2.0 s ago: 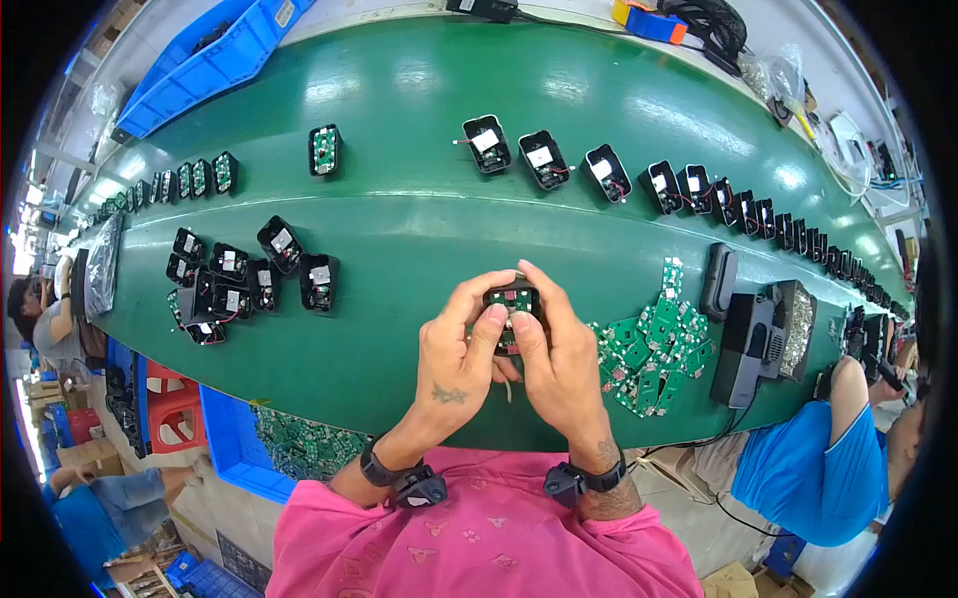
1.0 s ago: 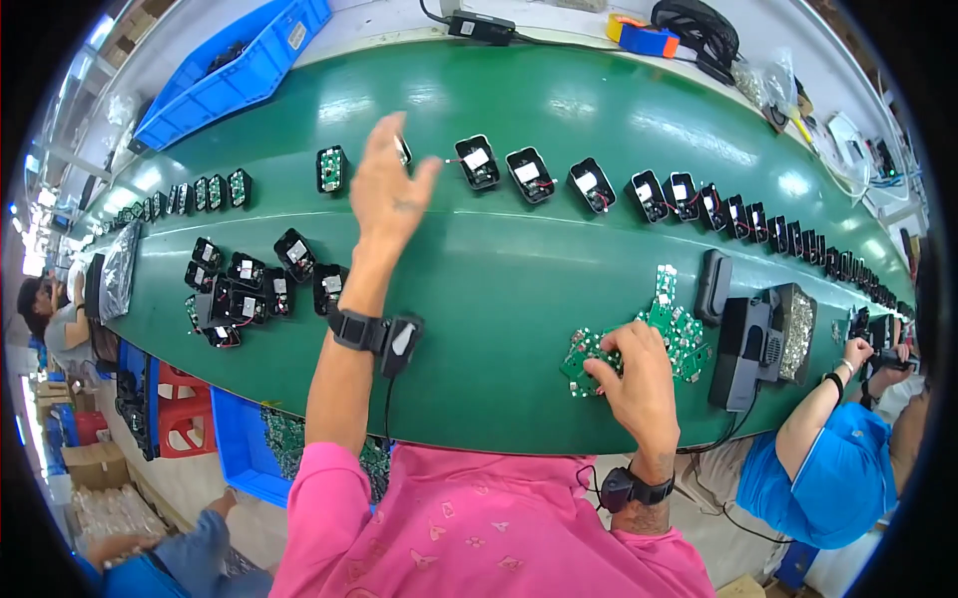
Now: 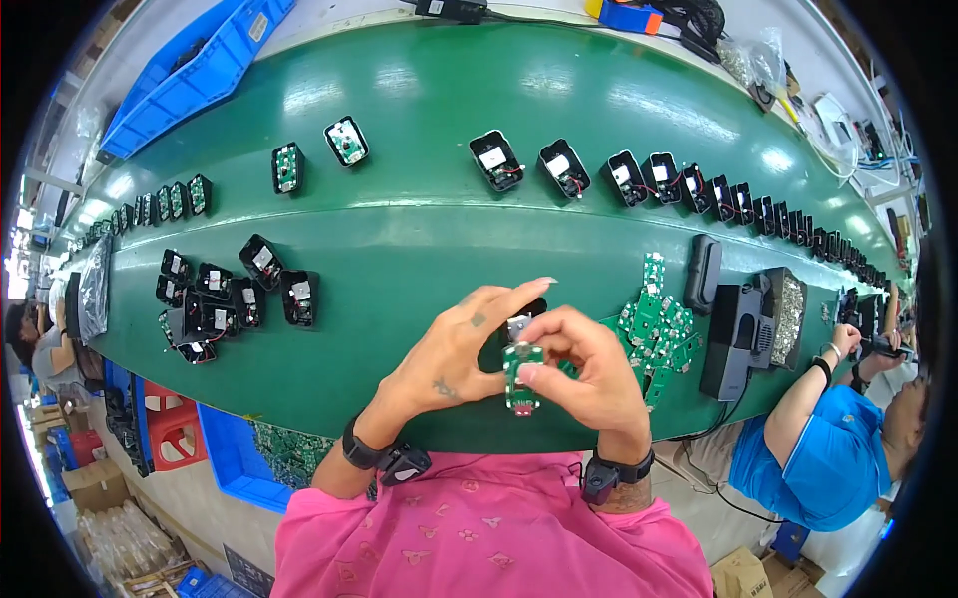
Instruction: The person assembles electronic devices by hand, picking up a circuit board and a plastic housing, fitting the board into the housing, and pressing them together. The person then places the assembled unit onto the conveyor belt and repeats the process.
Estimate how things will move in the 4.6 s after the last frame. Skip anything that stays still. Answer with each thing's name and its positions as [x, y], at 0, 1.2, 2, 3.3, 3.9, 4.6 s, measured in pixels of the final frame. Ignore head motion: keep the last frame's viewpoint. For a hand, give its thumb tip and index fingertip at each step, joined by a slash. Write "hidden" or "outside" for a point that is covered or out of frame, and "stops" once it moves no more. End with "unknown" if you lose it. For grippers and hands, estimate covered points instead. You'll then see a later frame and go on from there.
black plastic housing: [521, 323] [496, 305] [484, 288] [480, 297] [477, 297] [490, 314]
green circuit board: [521, 377] [505, 324] [487, 314] [475, 328] [480, 318] [479, 345]
left hand: [518, 369]/[542, 290] [503, 338]/[496, 272] [488, 327]/[467, 258] [478, 331]/[482, 271] [484, 336]/[477, 267] [483, 333]/[497, 285]
right hand: [524, 374]/[521, 333] [527, 328]/[538, 312] [515, 329]/[519, 326] [503, 337]/[509, 336] [517, 314]/[521, 316] [500, 343]/[517, 355]

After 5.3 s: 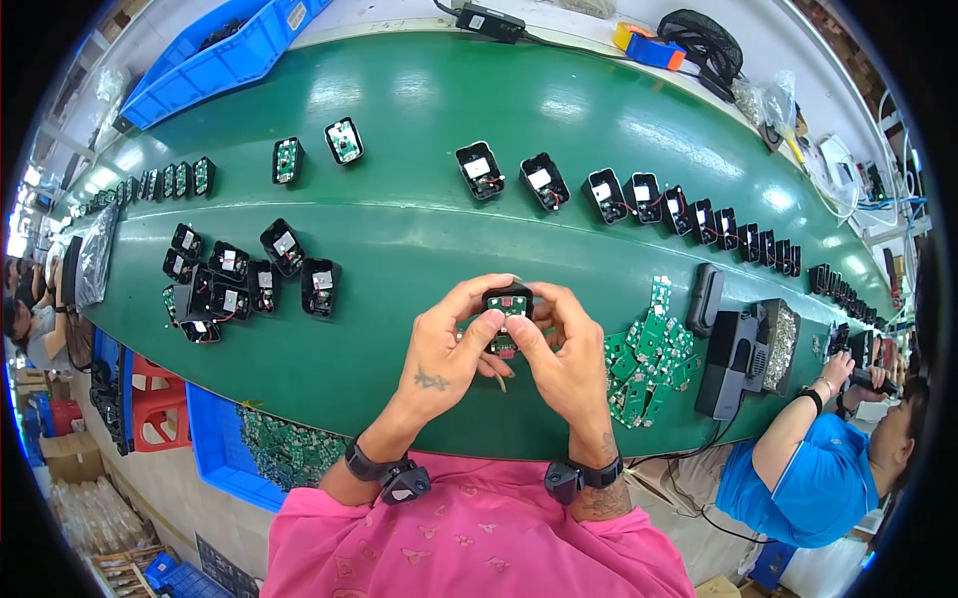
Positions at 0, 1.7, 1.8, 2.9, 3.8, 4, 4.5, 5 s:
black plastic housing: [507, 315] [467, 280] [417, 196] [392, 145] stops
black plastic housing: [479, 170] [479, 170] [479, 170] [501, 321] [542, 396] [550, 377] [574, 369] [590, 352]
green circuit board: [506, 321] [467, 280] [415, 196] [392, 144] stops
green circuit board: hidden hidden hidden [586, 375] [538, 362] [541, 361] stops
left hand: [498, 312]/[502, 277] [451, 263]/[460, 240] [404, 189]/[412, 173] [486, 313]/[510, 298] [539, 370]/[546, 382] [551, 387]/[551, 351] [550, 371]/[553, 338] [564, 372]/[566, 325]
right hand: [514, 318]/[524, 307] [504, 307]/[509, 265] [517, 306]/[526, 264] [582, 381]/[591, 361] [565, 384]/[572, 375] [568, 385]/[571, 377] [579, 382]/[574, 365] [557, 370]/[555, 356]

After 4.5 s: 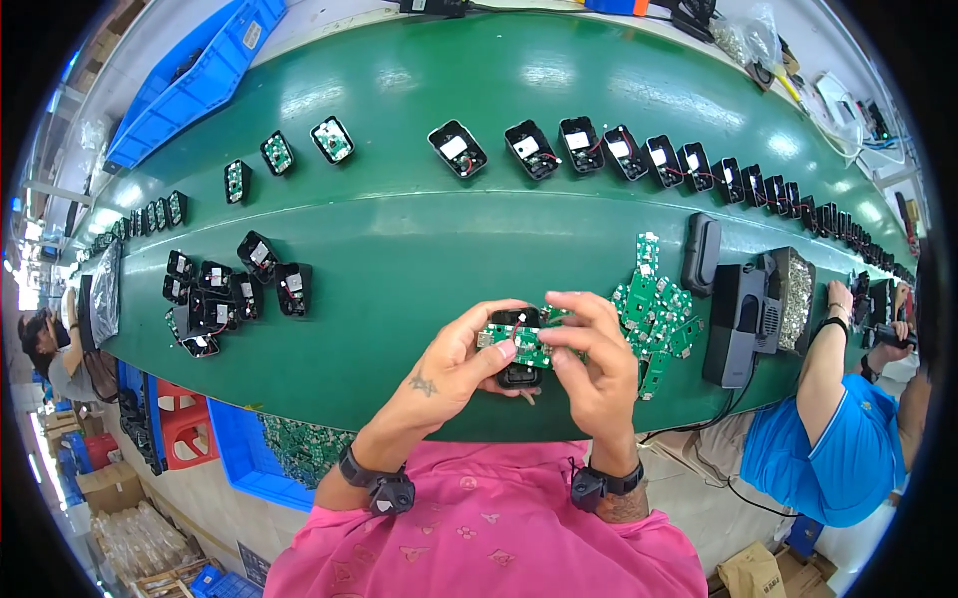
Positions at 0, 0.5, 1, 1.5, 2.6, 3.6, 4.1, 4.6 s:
black plastic housing: [516, 347] [532, 328] [519, 283] [513, 278] [487, 270] [482, 301] [466, 297] [459, 252]
green circuit board: [516, 344] [516, 339] [522, 306] [513, 305] [487, 294] [474, 332] [463, 305] [454, 255]
left hand: [517, 347]/[525, 310] [534, 347]/[536, 294] [518, 315]/[496, 251] [510, 313]/[493, 247] [490, 303]/[476, 254] [460, 320]/[466, 269] [464, 304]/[464, 255] [455, 241]/[459, 219]
right hand: [555, 357]/[544, 339] [525, 346]/[521, 330] [541, 320]/[544, 313] [530, 324]/[534, 322] [526, 312]/[538, 312] [475, 339]/[491, 348] [489, 306]/[504, 317] [476, 244]/[469, 209]

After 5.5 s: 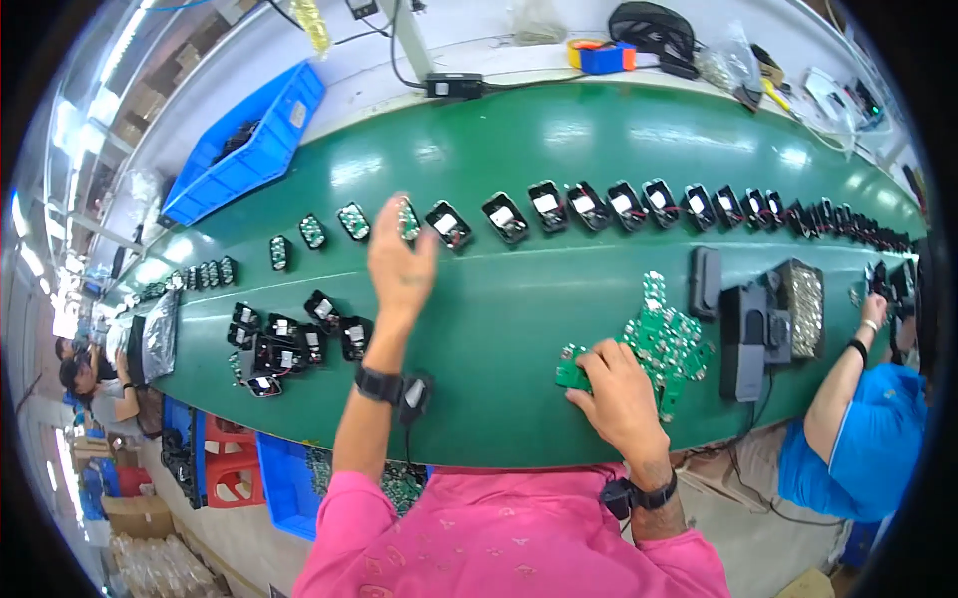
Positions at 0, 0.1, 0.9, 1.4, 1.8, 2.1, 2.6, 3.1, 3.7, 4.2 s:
black plastic housing: [407, 218] [388, 204] stops
black plastic housing: [448, 226] [448, 226] [502, 273] [524, 289] [517, 275] [519, 272] [516, 278] [522, 287] [520, 272] [528, 276]
green circuit board: [407, 218] [391, 202] stops
green circuit board: [575, 375] [578, 372] [533, 295] [532, 301] [530, 306] [537, 296] [524, 324] [569, 281] [532, 285] [531, 290]
left hand: [428, 232]/[392, 195] [465, 261]/[419, 201] [512, 292]/[525, 278] [519, 318]/[538, 302] [524, 315]/[525, 260] [528, 316]/[522, 252] [536, 311]/[524, 256] [533, 307]/[539, 302] [527, 300]/[520, 252] [535, 303]/[528, 261]
right hand: [575, 396]/[583, 366] [577, 398]/[587, 370] [549, 284]/[543, 284] [541, 289]/[548, 314] [538, 296]/[549, 314] [543, 287]/[550, 297] [534, 310]/[534, 316] [583, 265]/[575, 277] [547, 289]/[556, 273] [539, 296]/[535, 287]

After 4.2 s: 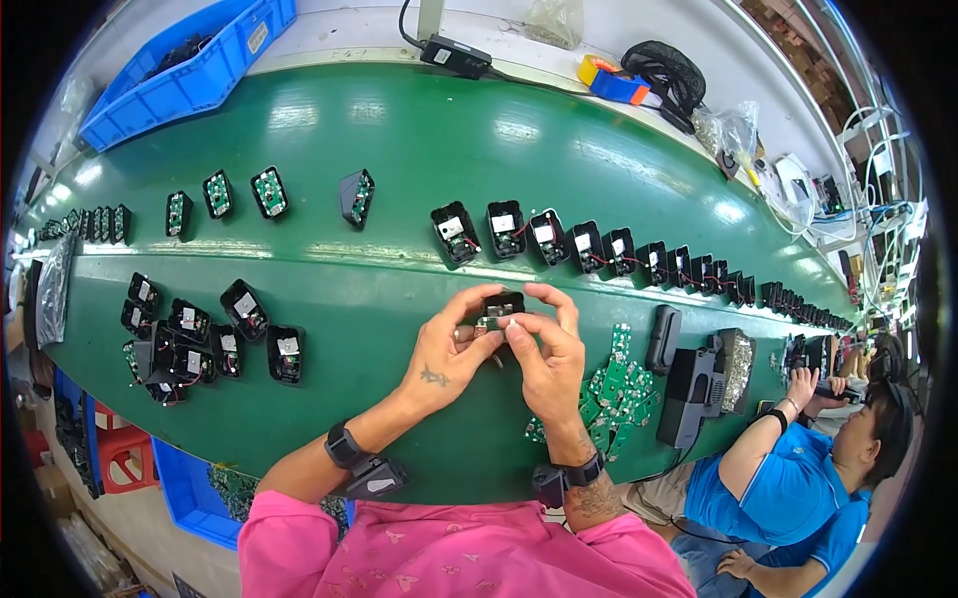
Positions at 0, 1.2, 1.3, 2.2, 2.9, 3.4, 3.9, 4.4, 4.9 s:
black plastic housing: [356, 199] [356, 199] [356, 199] [356, 199] [356, 199] [356, 199] [309, 178] [281, 195] [281, 195]
black plastic housing: [503, 311] [488, 305] [484, 300] [480, 321] [494, 324] [486, 313] [349, 218] [334, 207] [334, 207]
black plastic housing: [455, 232] [455, 232] [455, 232] [455, 232] [455, 232] [455, 232] [455, 232] [455, 232] [479, 317]
green circuit board: [362, 199] [362, 199] [362, 199] [362, 199] [362, 199] [362, 199] [311, 175] [280, 194] [280, 194]
green circuit board: [498, 323] [493, 321] [491, 315] [481, 335] [493, 327] [485, 314] [349, 217] [334, 206] [334, 206]
left hand: [500, 338]/[498, 289] [475, 330]/[477, 276] [466, 324]/[466, 272] [449, 326]/[474, 287] [484, 318]/[491, 292] [459, 291]/[465, 263] [308, 171]/[310, 146] [405, 241]/[391, 169] [473, 339]/[478, 267]
right hand: [508, 333]/[505, 321] [501, 335]/[507, 334] [494, 331]/[502, 329] [475, 331]/[483, 344] [499, 319]/[507, 303] [489, 303]/[490, 272] [357, 213]/[371, 208] [556, 307]/[565, 292] [548, 395]/[559, 378]

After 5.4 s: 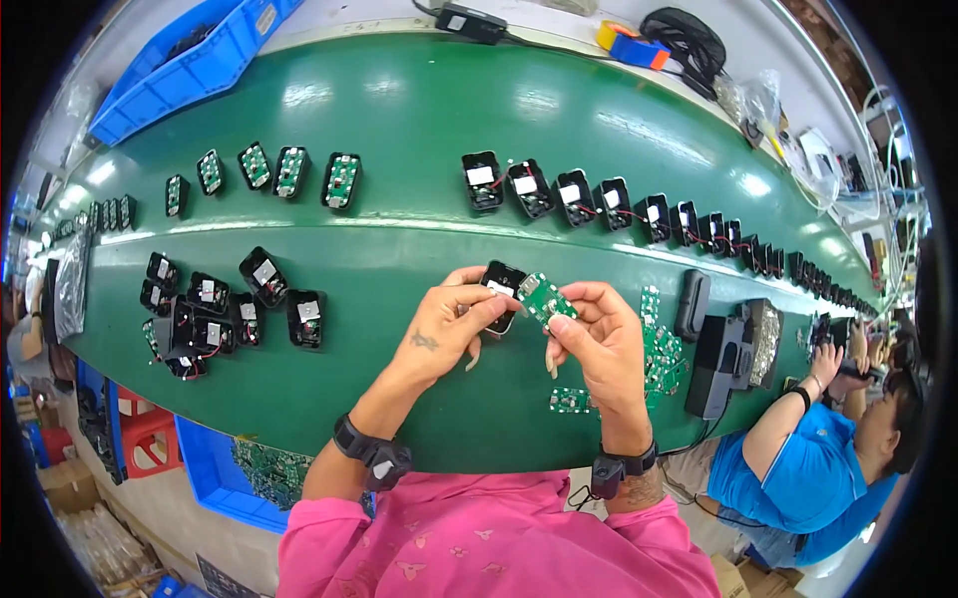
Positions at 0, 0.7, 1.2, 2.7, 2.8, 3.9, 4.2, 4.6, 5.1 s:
black plastic housing: [501, 293] [502, 283] [522, 304] [506, 278] [514, 282] [527, 287] [522, 296] [505, 289] [384, 156]
green circuit board: [546, 302] [508, 305] [506, 313] [511, 291] [518, 296] [528, 307] [520, 303] [506, 292] [384, 155]
left hand: [501, 305]/[514, 309] [496, 327]/[504, 291] [510, 325]/[511, 276] [506, 314]/[499, 260] [509, 317]/[503, 261] [505, 314]/[512, 263] [516, 296]/[512, 270] [496, 282]/[493, 258] [378, 148]/[369, 135]
right hand: [556, 317]/[553, 282] [522, 312]/[518, 287] [518, 316]/[512, 297] [538, 299]/[543, 305] [541, 294]/[545, 302] [539, 306]/[547, 326] [534, 305]/[544, 289] [511, 285]/[503, 254] [597, 294]/[602, 272]

